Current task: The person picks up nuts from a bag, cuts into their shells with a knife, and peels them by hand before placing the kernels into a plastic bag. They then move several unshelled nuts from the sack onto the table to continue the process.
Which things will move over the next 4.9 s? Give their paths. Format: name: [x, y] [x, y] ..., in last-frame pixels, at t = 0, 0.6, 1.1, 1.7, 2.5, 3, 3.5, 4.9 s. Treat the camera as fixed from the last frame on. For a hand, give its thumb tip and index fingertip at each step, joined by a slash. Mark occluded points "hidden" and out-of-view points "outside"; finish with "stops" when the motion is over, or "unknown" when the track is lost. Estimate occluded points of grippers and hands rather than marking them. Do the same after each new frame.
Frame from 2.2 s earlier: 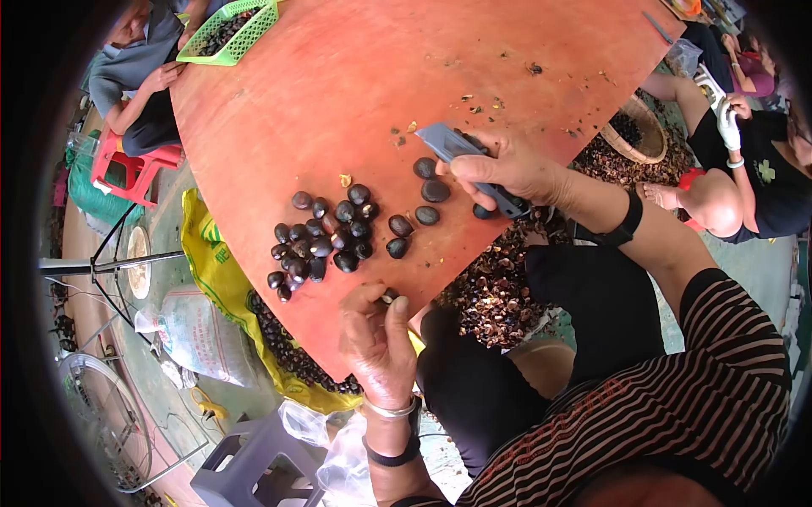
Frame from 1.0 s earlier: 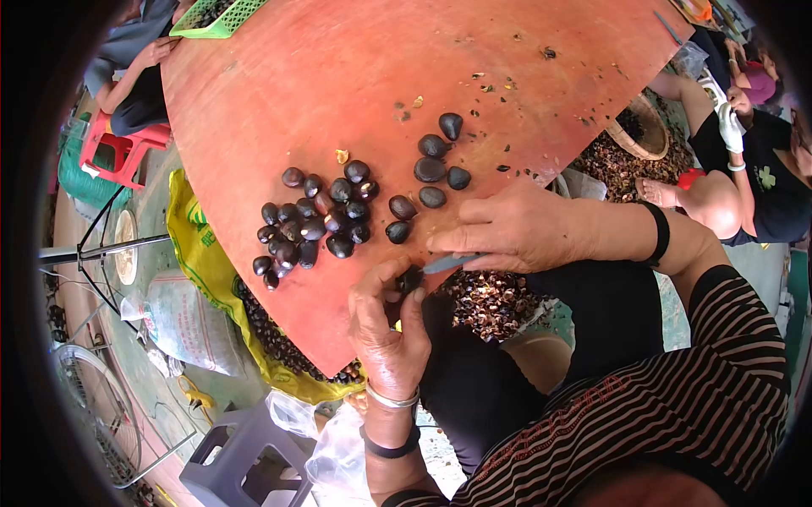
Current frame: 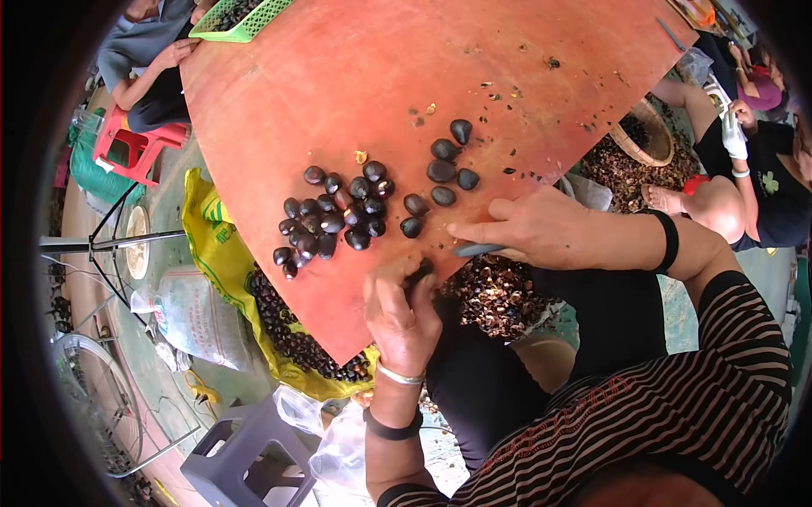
grey-blue utility knife: [480, 250] [457, 275] [439, 280] [465, 245] [446, 271] stops
dark brown nut: [421, 267] [433, 271] [444, 251] [459, 213] [463, 205] stops
glossy black nut: [358, 238] [360, 242] [377, 275] [407, 278] [414, 274] [413, 277] [416, 279] hidden
left hand: [424, 276]/[415, 261] [371, 249]/[357, 236] [381, 280]/[367, 265] [413, 291]/[394, 261] [411, 282]/[407, 259] [411, 287]/[406, 265] [408, 290]/[406, 269] [399, 190]/[392, 170]
right hand: [502, 252]/[462, 227] [474, 284]/[451, 257] [460, 274]/[445, 260] [474, 256]/[448, 223] [475, 259]/[426, 248] [472, 264]/[431, 251] [473, 258]/[429, 249] [486, 288]/[447, 249]

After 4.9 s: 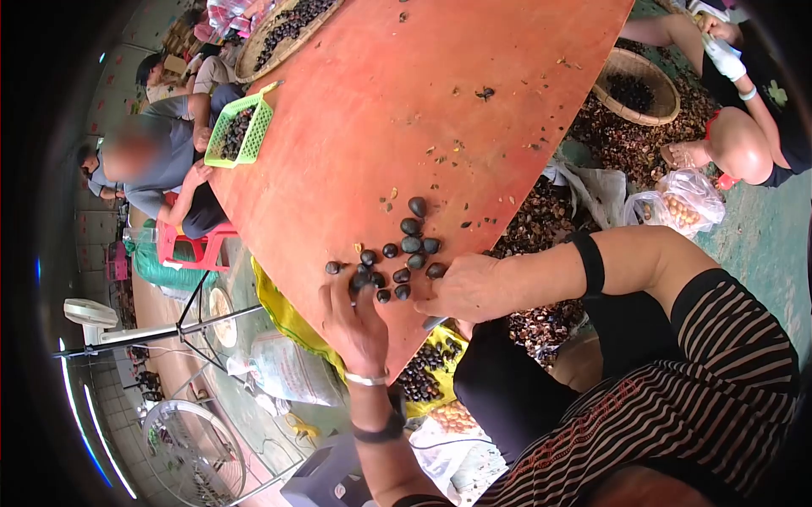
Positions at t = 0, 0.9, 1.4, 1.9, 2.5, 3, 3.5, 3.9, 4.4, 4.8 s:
grey-blue utility knife: [435, 321] [444, 310] [441, 282] [437, 310] [418, 324] [433, 312] [427, 319] [420, 321] [423, 326] [432, 320]
small dark brown nut: [390, 251] [380, 263] [374, 271] [403, 323] [405, 325] [401, 331] [401, 326] [399, 326] [400, 327] [400, 307]
left hand: [362, 286]/[356, 274] [396, 250]/[390, 240] [380, 268]/[377, 262] [408, 331]/[392, 317] [410, 331]/[394, 322] [403, 337]/[392, 327] [403, 332]/[390, 324] [404, 329]/[391, 328] [405, 328]/[392, 326] [382, 305]/[372, 295]
right hand: [468, 325]/[430, 302] [475, 309]/[453, 296] [460, 284]/[442, 269] [454, 318]/[425, 303] [439, 322]/[396, 313] [448, 315]/[407, 305] [443, 324]/[412, 307] [439, 325]/[399, 309] [436, 318]/[409, 312] [448, 319]/[426, 309]

